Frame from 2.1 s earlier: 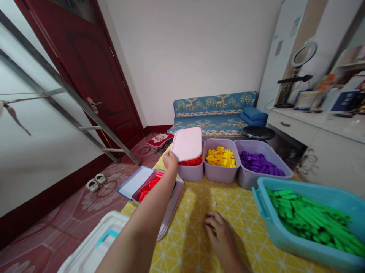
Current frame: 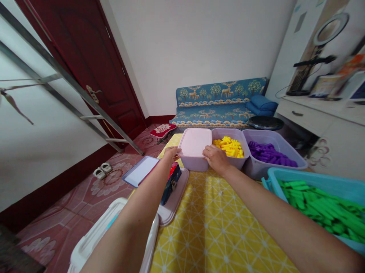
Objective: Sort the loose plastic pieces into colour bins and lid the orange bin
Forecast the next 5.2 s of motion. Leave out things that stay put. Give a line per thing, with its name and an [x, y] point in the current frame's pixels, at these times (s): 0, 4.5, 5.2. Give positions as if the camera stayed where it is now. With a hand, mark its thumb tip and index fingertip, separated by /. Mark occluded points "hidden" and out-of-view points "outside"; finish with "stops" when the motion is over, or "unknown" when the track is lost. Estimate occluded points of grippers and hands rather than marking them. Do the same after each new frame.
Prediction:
pale ribbed plastic lid: [152, 239] [152, 239] [138, 248]
left hand: [180, 145]/[179, 147] [139, 250]/[138, 239] [105, 265]/[92, 251]

